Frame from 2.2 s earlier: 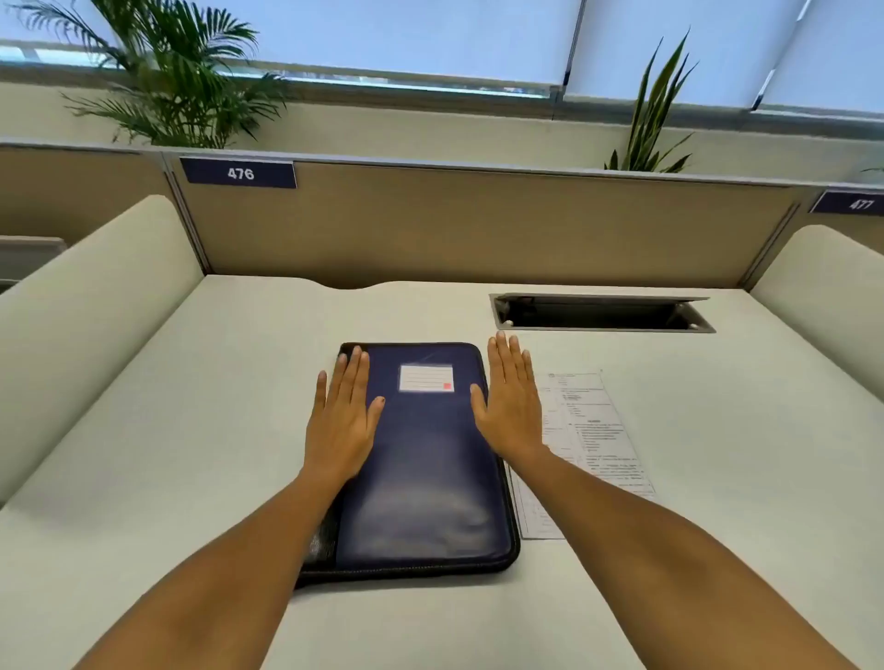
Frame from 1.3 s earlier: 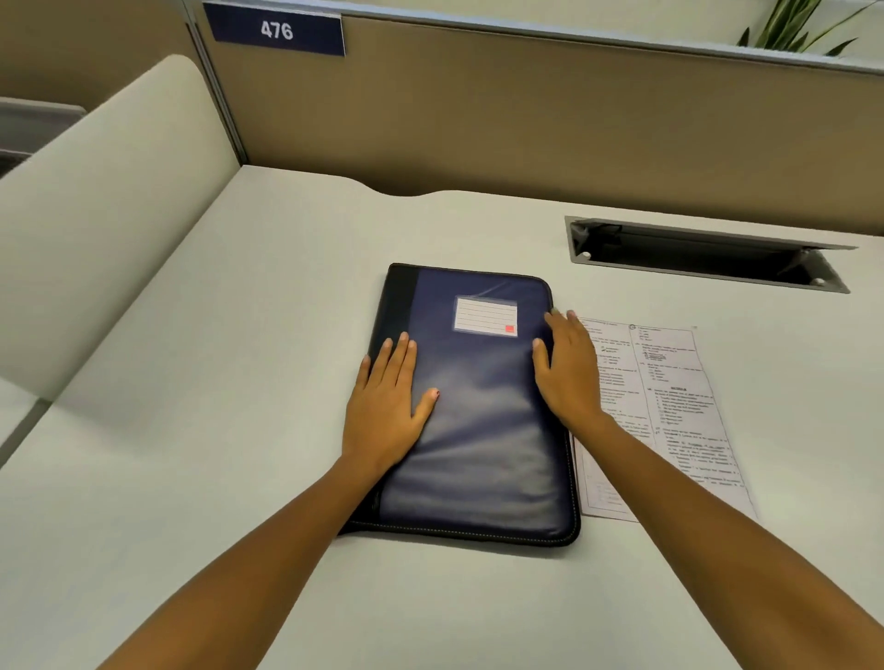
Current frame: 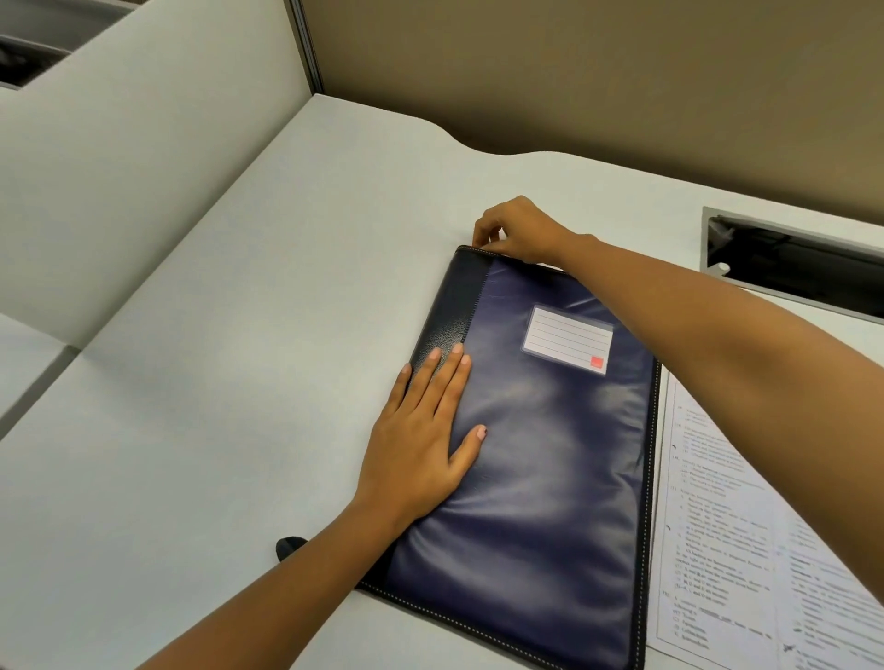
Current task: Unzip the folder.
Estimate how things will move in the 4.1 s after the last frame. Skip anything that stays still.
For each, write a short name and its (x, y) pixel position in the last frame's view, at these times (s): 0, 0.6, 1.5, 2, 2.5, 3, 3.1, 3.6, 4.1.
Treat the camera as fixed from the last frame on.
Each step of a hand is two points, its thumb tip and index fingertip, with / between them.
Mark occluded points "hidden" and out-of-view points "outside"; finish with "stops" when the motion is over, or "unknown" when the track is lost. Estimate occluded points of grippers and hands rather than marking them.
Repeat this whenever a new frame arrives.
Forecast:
right hand: (488, 249)/(483, 248) (551, 255)/(555, 260) (678, 327)/(679, 326) (679, 400)/(681, 398) (684, 455)/(685, 456) (687, 455)/(689, 457) (679, 445)/(681, 449) (685, 466)/(684, 466) (662, 455)/(662, 449)

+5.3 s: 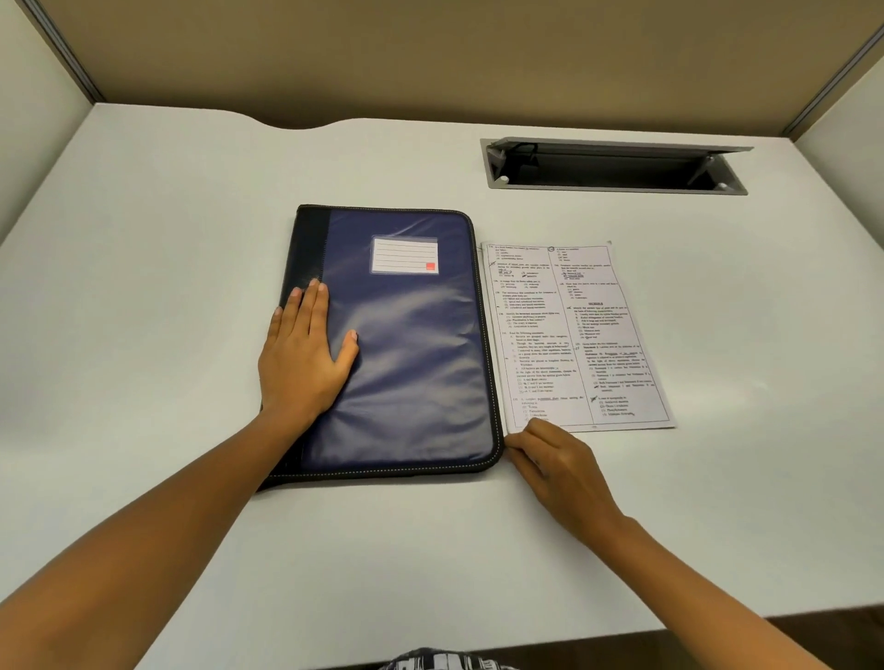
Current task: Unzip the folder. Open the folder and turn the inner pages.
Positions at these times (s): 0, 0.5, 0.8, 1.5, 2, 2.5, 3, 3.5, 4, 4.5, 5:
navy zippered folder with clear sleeves: (384, 341) (382, 342) (382, 342) (387, 346) (387, 345) (389, 349) (388, 349) (382, 354) (381, 354) (264, 365) (259, 365)
left hand: (350, 331)/(320, 287) (429, 483)/(435, 412) (432, 471)/(438, 413) (327, 405)/(321, 379) (292, 424)/(267, 400) (295, 426)/(272, 409) (296, 425)/(267, 409) (386, 478)/(358, 412) (380, 459)/(350, 399) (79, 462)/(158, 441) (114, 471)/(75, 495)
right hand: (511, 446)/(510, 445) (512, 449)/(508, 445) (512, 459)/(508, 453) (489, 487)/(487, 476) (455, 492)/(451, 485) (325, 499)/(329, 505) (287, 505)/(280, 509) (500, 449)/(508, 420) (532, 415)/(500, 419) (407, 443)/(404, 410) (406, 453)/(399, 415)

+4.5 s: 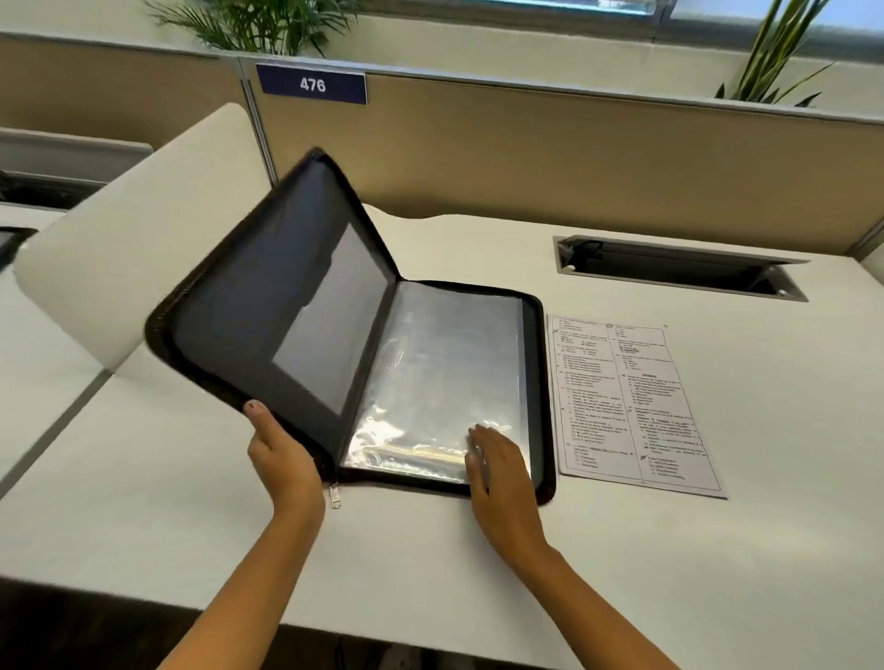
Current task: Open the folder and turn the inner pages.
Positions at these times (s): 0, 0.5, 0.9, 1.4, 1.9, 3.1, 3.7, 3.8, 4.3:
left hand: (252, 406)/(293, 410) (248, 436)/(215, 451) (263, 435)/(225, 414) (395, 420)/(371, 381) (397, 426)/(372, 385) (245, 360)/(210, 333) (400, 412)/(387, 376) (400, 411)/(387, 375) (388, 353)/(374, 340)
right hand: (471, 455)/(470, 431) (467, 467)/(466, 434) (479, 444)/(470, 427) (493, 338)/(508, 307) (484, 322)/(491, 310) (467, 352)/(472, 338) (480, 325)/(482, 295) (469, 321)/(472, 310) (425, 344)/(391, 351)

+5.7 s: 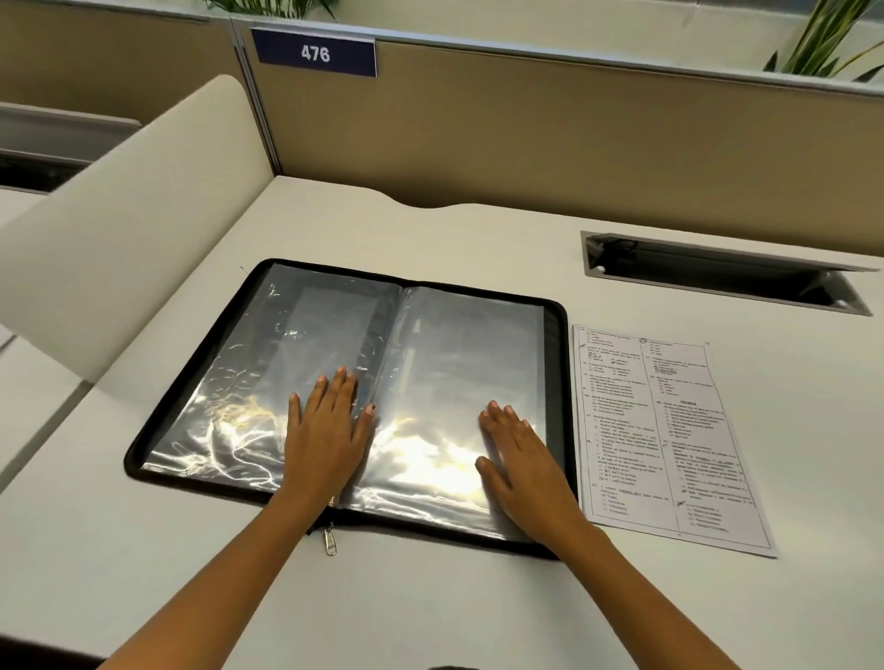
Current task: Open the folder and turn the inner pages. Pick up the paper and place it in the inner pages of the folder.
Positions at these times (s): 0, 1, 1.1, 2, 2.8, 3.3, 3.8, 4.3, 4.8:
stack of printed papers: (659, 432) (659, 432) (659, 432) (669, 433) (741, 379) (789, 412) (820, 398) (798, 409) (814, 426)
left hand: (370, 404)/(348, 372) (625, 520)/(601, 456) (625, 519)/(602, 457) (618, 527)/(591, 481) (648, 362)/(652, 351) (701, 338)/(695, 337) (699, 350)/(709, 351) (665, 389)/(686, 396) (673, 410)/(685, 409)
right hand: (482, 454)/(490, 406) (730, 507)/(773, 507) (732, 504)/(769, 511) (738, 505)/(761, 485) (794, 498)/(807, 480) (847, 451)/outside outside (851, 483)/(857, 476) (852, 502)/(860, 490)

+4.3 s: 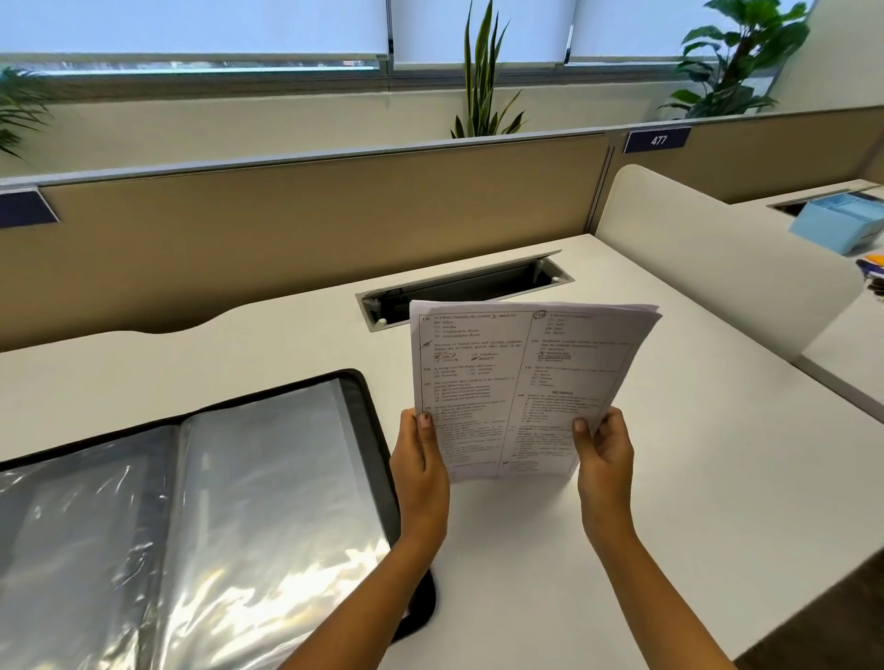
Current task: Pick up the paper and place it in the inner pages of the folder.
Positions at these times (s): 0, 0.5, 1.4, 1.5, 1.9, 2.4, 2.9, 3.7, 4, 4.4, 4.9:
stack of printed papers: (518, 387) (531, 394) (358, 423) (346, 424) (326, 370) (314, 332) (306, 328) (276, 303) (247, 284) (251, 286) (268, 305)
left hand: (428, 418)/(443, 417) (437, 434)/(447, 428) (260, 451)/(287, 449) (238, 455)/(273, 458) (226, 464)/(235, 458) (262, 427)/(251, 413) (259, 417)/(254, 415) (258, 398)/(263, 394) (256, 404)/(260, 399) (257, 401)/(259, 399) (256, 403)/(248, 389)
right hand: (577, 420)/(579, 413) (584, 433)/(585, 421) (440, 439)/(430, 426) (425, 440)/(415, 427) (385, 411)/(375, 398) (361, 373)/(353, 360) (352, 364)/(346, 353) (302, 347)/(302, 336) (273, 344)/(275, 331) (291, 344)/(292, 330) (314, 351)/(316, 334)

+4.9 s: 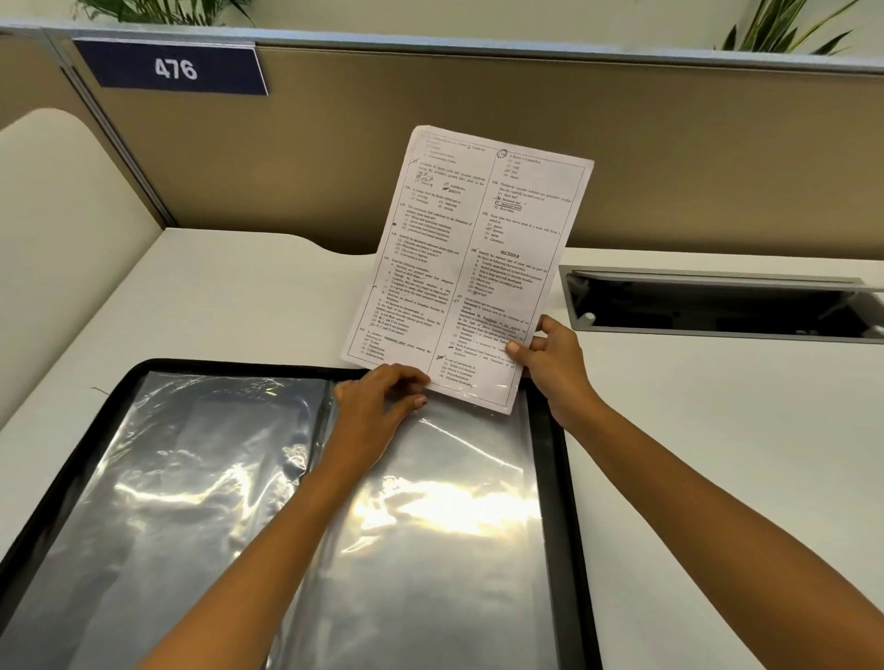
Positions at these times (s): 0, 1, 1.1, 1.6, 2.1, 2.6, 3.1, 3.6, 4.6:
stack of printed papers: (470, 265) (469, 276) (468, 279) (462, 278) (451, 335) (454, 336) (440, 351) (432, 348) (427, 385)
left hand: (425, 396)/(422, 377) (364, 381)/(368, 381) (361, 381)/(365, 382) (350, 374)/(356, 378) (352, 365)/(342, 342) (357, 366)/(355, 357) (373, 383)/(362, 348) (456, 460)/(444, 401) (460, 452)/(443, 396)
right hand: (507, 344)/(514, 320) (509, 355)/(516, 324) (509, 356)/(515, 326) (506, 353)/(511, 323) (504, 356)/(505, 327) (506, 366)/(508, 344) (496, 380)/(495, 358) (497, 354)/(497, 355) (499, 356)/(505, 332)

